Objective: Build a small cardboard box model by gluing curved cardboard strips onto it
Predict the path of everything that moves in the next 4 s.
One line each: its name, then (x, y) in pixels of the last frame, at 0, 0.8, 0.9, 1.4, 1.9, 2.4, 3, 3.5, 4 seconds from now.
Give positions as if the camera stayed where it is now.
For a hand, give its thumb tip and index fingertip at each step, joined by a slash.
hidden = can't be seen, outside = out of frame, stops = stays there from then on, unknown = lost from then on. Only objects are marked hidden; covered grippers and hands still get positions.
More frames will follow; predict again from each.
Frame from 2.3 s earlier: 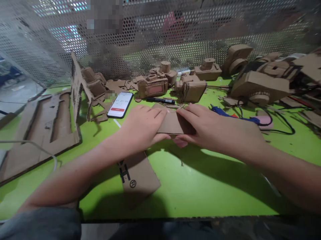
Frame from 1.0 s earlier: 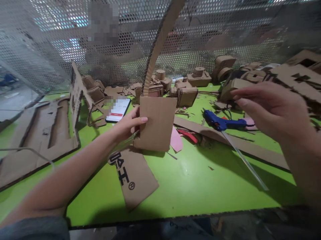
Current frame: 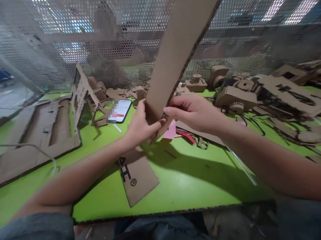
cardboard box model with long curved strip: (159, 115) (164, 112) (166, 114) (166, 125) (163, 127) (162, 129) (163, 130) (168, 128) (169, 127)
left hand: (166, 120)/(151, 102) (172, 128)/(163, 94) (173, 129)/(165, 93) (163, 116)/(159, 89) (161, 123)/(162, 101) (159, 125)/(163, 107) (156, 128)/(162, 108) (158, 135)/(164, 111) (159, 139)/(164, 109)
right hand: (161, 110)/(171, 118) (163, 114)/(196, 128) (166, 113)/(196, 128) (187, 97)/(179, 102) (168, 108)/(160, 110) (169, 114)/(158, 118) (172, 117)/(161, 116) (171, 115)/(164, 107) (168, 115)/(162, 108)

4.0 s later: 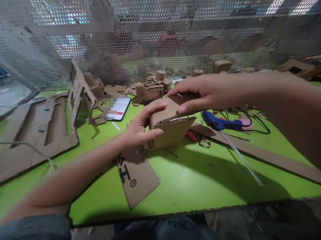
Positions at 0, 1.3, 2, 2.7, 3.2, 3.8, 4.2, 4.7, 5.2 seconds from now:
cardboard box model with long curved strip: (170, 125) (168, 132) (166, 128) (164, 126) (165, 125) (165, 126) (168, 128) (171, 125) (171, 125)
left hand: (160, 139)/(165, 106) (165, 138)/(171, 110) (162, 132)/(166, 105) (164, 132)/(167, 106) (166, 133)/(170, 108) (172, 141)/(175, 112) (167, 137)/(170, 111) (171, 144)/(167, 100) (170, 139)/(165, 101)
right hand: (169, 112)/(162, 105) (162, 120)/(166, 114) (161, 108)/(161, 107) (171, 120)/(167, 121) (172, 122)/(167, 124) (176, 126)/(175, 134) (171, 131)/(167, 118) (175, 121)/(165, 104) (170, 119)/(167, 108)

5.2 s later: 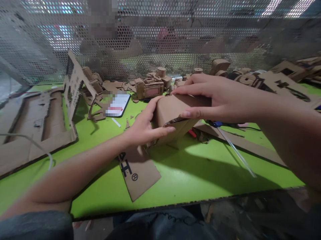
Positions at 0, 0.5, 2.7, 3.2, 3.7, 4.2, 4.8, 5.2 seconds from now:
cardboard box model with long curved strip: (173, 120) (174, 119) (164, 118) (160, 111) (169, 114) (173, 111) (171, 109) (170, 109)
blue hot glue gun: (216, 124) (216, 124) (227, 124) (245, 102) (236, 89) (191, 118) (189, 122) (190, 122)
left hand: (172, 133)/(167, 97) (173, 129)/(168, 98) (167, 104)/(162, 95) (170, 102)/(167, 90) (157, 122)/(163, 130) (147, 122)/(158, 133) (152, 121)/(160, 132) (153, 122)/(160, 132)
right hand: (173, 115)/(169, 104) (180, 113)/(169, 99) (204, 134)/(202, 135) (220, 125)/(219, 117) (223, 104)/(218, 106) (188, 133)/(193, 134) (189, 136)/(195, 138) (189, 137)/(197, 139)

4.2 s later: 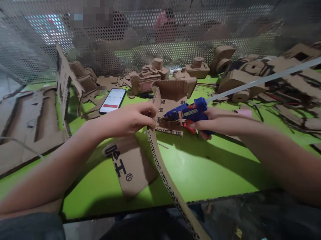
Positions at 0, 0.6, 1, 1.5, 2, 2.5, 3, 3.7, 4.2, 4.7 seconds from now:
cardboard box model with long curved strip: (169, 107) (166, 105) (166, 105) (157, 103) (154, 105) (158, 105) (159, 111) stops
blue hot glue gun: (190, 113) (187, 117) (188, 117) (208, 101) (214, 103) (227, 110) stops
left hand: (141, 119)/(153, 131) (146, 119)/(155, 129) (146, 119)/(155, 129) (144, 113)/(151, 117) (143, 103)/(153, 91) (151, 79)/(150, 79) (157, 88)/(141, 92) (156, 84)/(151, 96) (156, 88)/(146, 100) (156, 93)/(142, 102)
right hand: (186, 130)/(191, 131) (186, 132)/(193, 135) (187, 134)/(195, 136) (196, 115)/(205, 120) (206, 105)/(207, 102) (193, 99)/(189, 85) (166, 104)/(174, 104) (164, 105)/(172, 105) (166, 106)/(173, 105) (163, 107)/(172, 107)

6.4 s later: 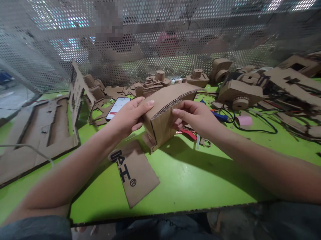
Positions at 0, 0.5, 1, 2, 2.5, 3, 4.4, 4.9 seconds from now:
blue hot glue gun: (217, 115) (217, 115) (217, 115) hidden hidden (223, 116) (222, 104) (197, 126)
left hand: (163, 102)/(151, 108) (157, 98)/(149, 110) (155, 99)/(147, 110) (152, 100)/(146, 110) stops
right hand: (164, 112)/(173, 114) (155, 122)/(169, 108) (151, 125)/(168, 107) unknown

